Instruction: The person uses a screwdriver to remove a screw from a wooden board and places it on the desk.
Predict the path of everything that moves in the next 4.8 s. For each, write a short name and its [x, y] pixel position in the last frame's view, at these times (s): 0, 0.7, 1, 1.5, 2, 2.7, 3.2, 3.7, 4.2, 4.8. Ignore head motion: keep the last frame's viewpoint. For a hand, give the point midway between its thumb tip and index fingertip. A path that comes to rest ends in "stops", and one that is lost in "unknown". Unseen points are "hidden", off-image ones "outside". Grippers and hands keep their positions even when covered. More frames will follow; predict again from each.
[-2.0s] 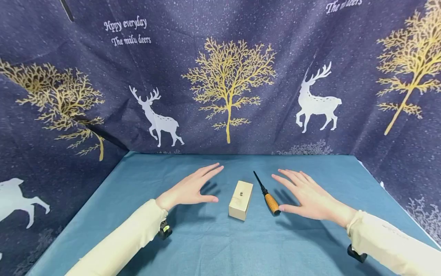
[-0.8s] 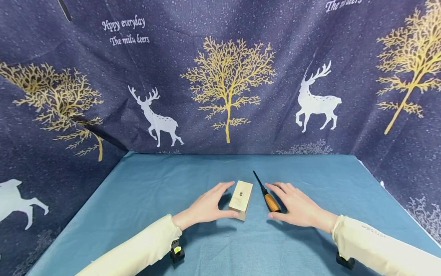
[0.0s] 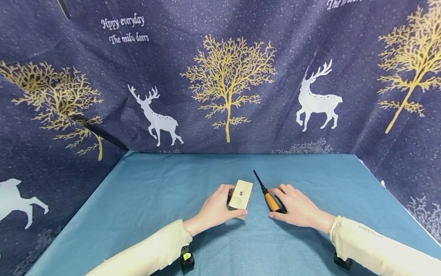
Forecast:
wooden block: [240, 199] [238, 199] [237, 199] [235, 198] [234, 198] [234, 198] [234, 198] [237, 203] [240, 207] [243, 211]
orange-handled screwdriver: [267, 194] [268, 193] [267, 193] [266, 193] [266, 192] [271, 184] [271, 176] [271, 173] [272, 164] [265, 170]
small metal screw: [241, 193] [238, 193] [236, 193] [234, 192] [233, 192] [232, 193] [232, 193] [236, 196] [238, 202] [242, 205]
left hand: [241, 200] [235, 201] [230, 201] [225, 199] [221, 196] [223, 197] [223, 197] [226, 201] [228, 206] [231, 209]
right hand: [268, 204] [271, 204] [272, 204] [275, 203] [276, 205] [284, 191] [281, 178] [277, 169] [281, 156] [274, 156]

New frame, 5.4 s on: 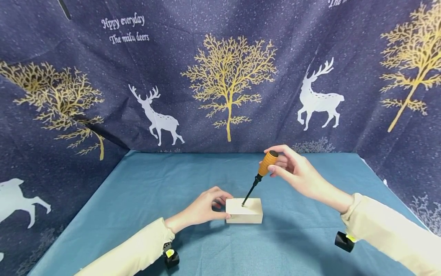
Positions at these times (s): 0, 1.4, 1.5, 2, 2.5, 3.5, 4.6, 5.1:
orange-handled screwdriver: [260, 175] [251, 174] stops
right hand: [267, 159] [251, 158] [251, 158] [250, 152] [248, 155] [243, 152] [246, 152] [248, 156]

